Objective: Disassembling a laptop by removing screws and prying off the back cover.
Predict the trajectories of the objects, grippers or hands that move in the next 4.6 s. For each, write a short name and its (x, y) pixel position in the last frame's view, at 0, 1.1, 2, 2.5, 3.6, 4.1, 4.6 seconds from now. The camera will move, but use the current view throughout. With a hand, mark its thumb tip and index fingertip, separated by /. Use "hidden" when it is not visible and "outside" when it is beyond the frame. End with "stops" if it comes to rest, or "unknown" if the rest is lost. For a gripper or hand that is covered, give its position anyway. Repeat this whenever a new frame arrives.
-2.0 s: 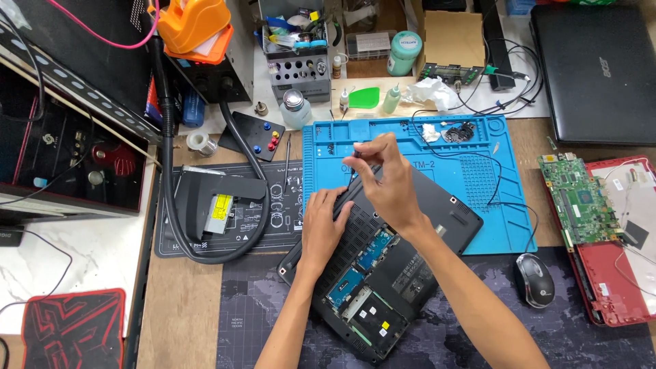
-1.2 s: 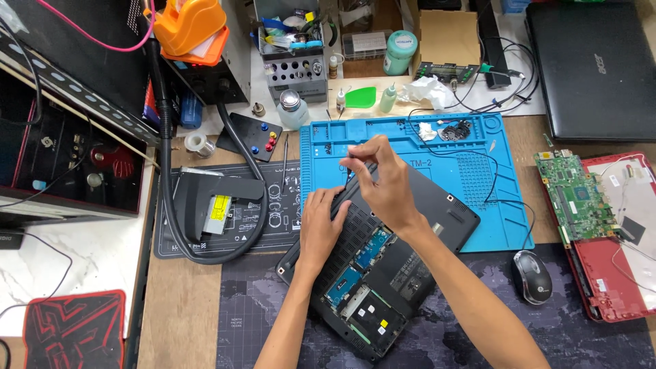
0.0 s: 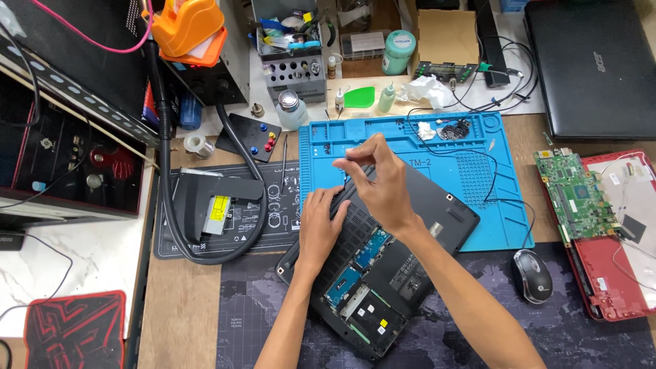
blue-handled precision screwdriver: (346, 172) (343, 174) (347, 172) (342, 171) (348, 169) (348, 168) (361, 173)
right hand: (340, 162)/(350, 157) (341, 163)/(342, 160) (341, 162)/(353, 155) (339, 163)/(338, 158) (346, 156)/(348, 150) (344, 161)/(348, 148) (364, 170)/(362, 168)

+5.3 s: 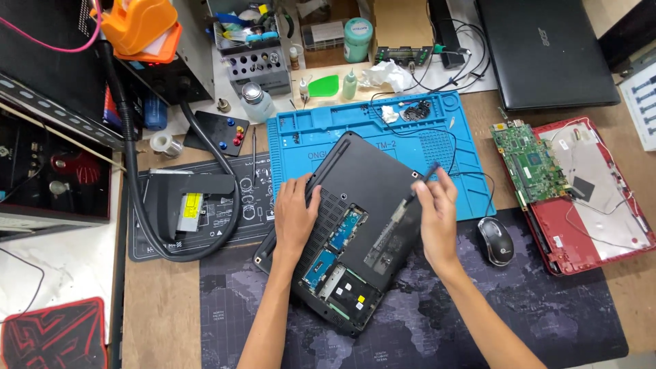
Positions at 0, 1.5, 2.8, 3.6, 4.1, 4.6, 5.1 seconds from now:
black laptop with vented underside: (346, 234) (376, 234) (341, 220) (344, 216) (343, 217) (338, 219) (338, 220)
blue-handled precision screwdriver: (412, 196) (443, 196) (318, 162) (406, 164) (407, 163) (378, 119) (244, 77)
left hand: (317, 186)/(311, 178) (325, 218)/(308, 207) (307, 270)/(307, 288) (328, 252)/(327, 268) (310, 214)/(316, 219) (264, 170)/(272, 164) (260, 170)/(268, 164)
right hand: (418, 186)/(413, 191) (455, 166)/(444, 172) (299, 137)/(302, 154) (424, 161)/(432, 157) (425, 159)/(431, 155) (371, 118)/(378, 110) (235, 87)/(237, 85)

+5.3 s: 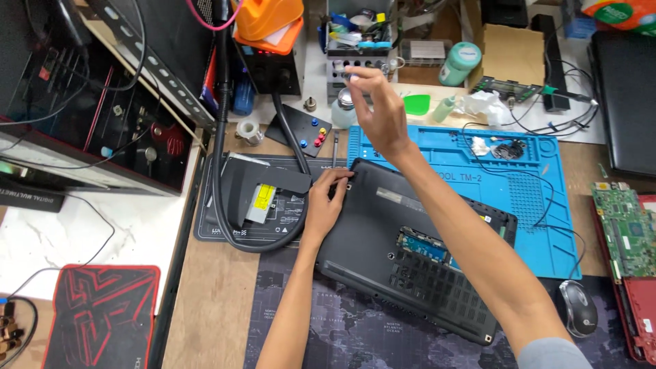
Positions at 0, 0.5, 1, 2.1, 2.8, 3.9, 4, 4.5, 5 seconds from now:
blue-handled precision screwdriver: (352, 77) (339, 91) (339, 82) stops
black L-shaped laptop cover panel: (251, 181) (251, 181) (262, 180) (352, 172) (463, 226) (472, 238) (467, 239) (457, 239) (457, 239)
left hand: (344, 179)/(353, 176) (340, 178)/(350, 175) (247, 187)/(250, 177) (358, 187)/(361, 177) (430, 251)/(462, 233) (492, 222)/(488, 212) (485, 221)/(482, 211) (484, 220)/(483, 209) (486, 216)/(485, 204)
right hand: (348, 87)/(356, 87) (340, 93)/(335, 88) (288, 191)/(294, 167) (392, 217)/(390, 206) (476, 265)/(503, 243) (497, 270)/(499, 248) (494, 273)/(496, 249) (486, 278)/(488, 253) (480, 284)/(485, 252)

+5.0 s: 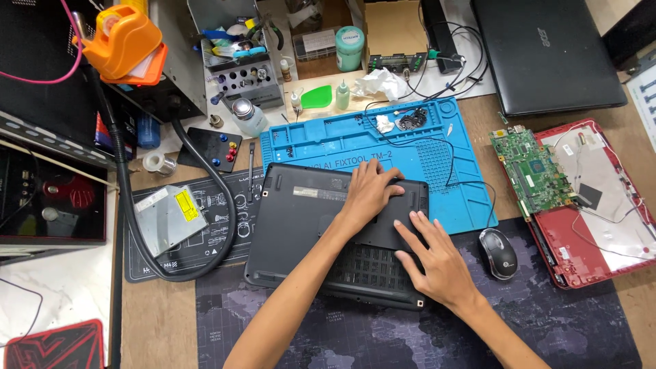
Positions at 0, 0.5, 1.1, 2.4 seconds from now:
black and silver computer mouse: (498, 253) (498, 253) (496, 251) (485, 252)
left hand: (403, 188)/(400, 177) (401, 189)/(392, 183) (400, 199)/(395, 176) (402, 202)/(395, 177)
right hand: (400, 255)/(397, 225) (382, 256)/(381, 225) (477, 254)/(485, 233) (468, 256)/(481, 237)

